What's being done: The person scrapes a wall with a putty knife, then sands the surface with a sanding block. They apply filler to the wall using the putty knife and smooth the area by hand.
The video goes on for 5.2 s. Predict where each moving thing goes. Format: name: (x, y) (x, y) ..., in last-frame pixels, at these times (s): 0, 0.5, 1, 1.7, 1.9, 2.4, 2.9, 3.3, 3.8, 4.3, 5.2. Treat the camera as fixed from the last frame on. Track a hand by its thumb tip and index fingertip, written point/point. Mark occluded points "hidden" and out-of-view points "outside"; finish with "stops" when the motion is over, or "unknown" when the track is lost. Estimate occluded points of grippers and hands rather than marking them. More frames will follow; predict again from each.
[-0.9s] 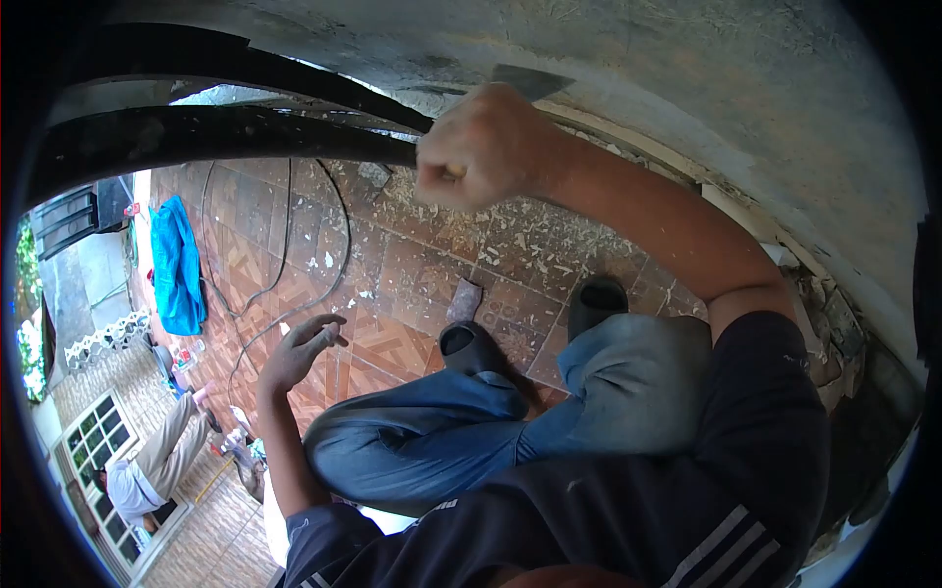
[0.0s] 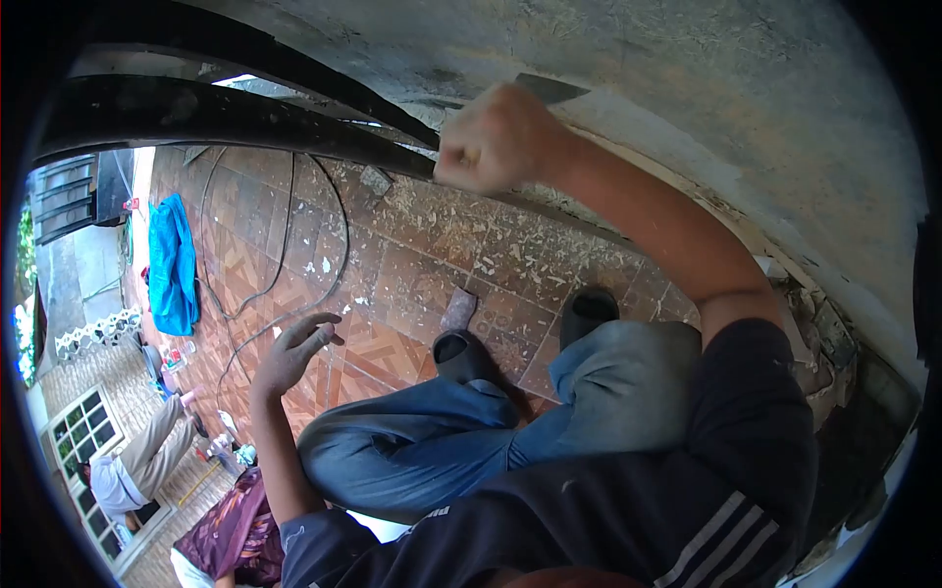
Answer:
putty knife with wooden handle: (536, 88) (535, 90) (538, 94) (496, 88) (543, 94) (513, 202) (493, 273) (511, 287) stops
folded piece of sandpaper: (459, 310) (459, 310) (459, 310) (459, 310) (459, 310) (459, 310) (459, 310) (459, 310) (459, 310) (470, 295) (541, 110)
left hand: (329, 328)/(336, 324) (330, 327)/(336, 322) (326, 332)/(333, 326) (327, 337)/(332, 332) (327, 336)/(332, 329) (330, 342)/(333, 337) (340, 346)/(345, 335) (336, 339)/(338, 328) (338, 364)/(345, 354) (333, 362)/(344, 351) (467, 344)/(461, 323)
right hand: (447, 154)/(466, 158) (448, 164)/(468, 164) (446, 164)/(467, 165) (410, 151)/(430, 155) (438, 133)/(453, 137) (452, 131)/(471, 122) (451, 229)/(473, 242) (488, 271)/(489, 257) (465, 297)/(451, 286) (484, 305)/(479, 296) (544, 75)/(522, 76)

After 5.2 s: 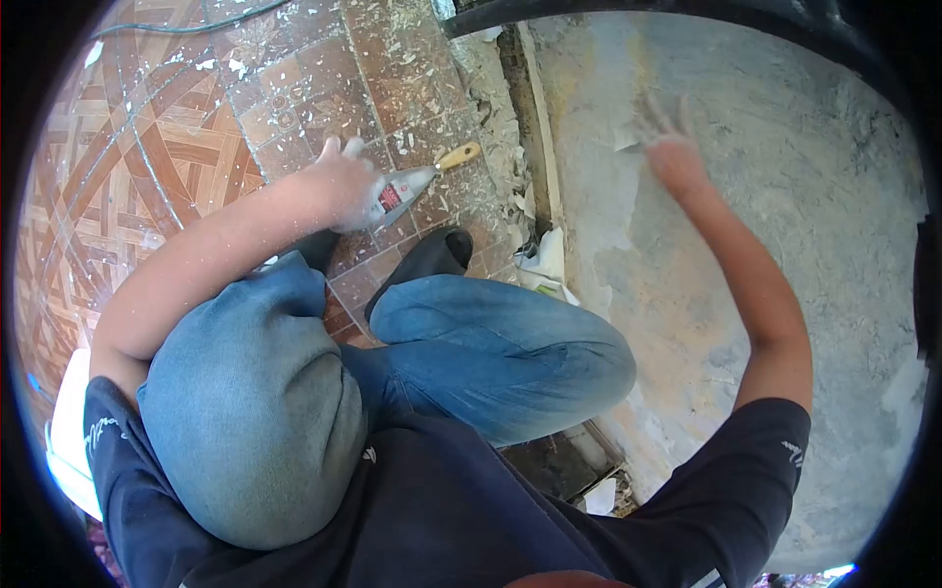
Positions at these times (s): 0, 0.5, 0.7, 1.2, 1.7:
folded piece of sandpaper: (637, 134) (644, 138) (647, 79) (633, 133) (660, 114)
left hand: (380, 216)/(372, 186) (369, 197)/(359, 164) (385, 194)/(369, 162) (401, 181)/(378, 151) (404, 212)/(410, 174)
right hand: (661, 128)/(644, 104) (658, 140)/(636, 115) (664, 125)/(644, 98) (655, 137)/(647, 129) (660, 147)/(652, 134)

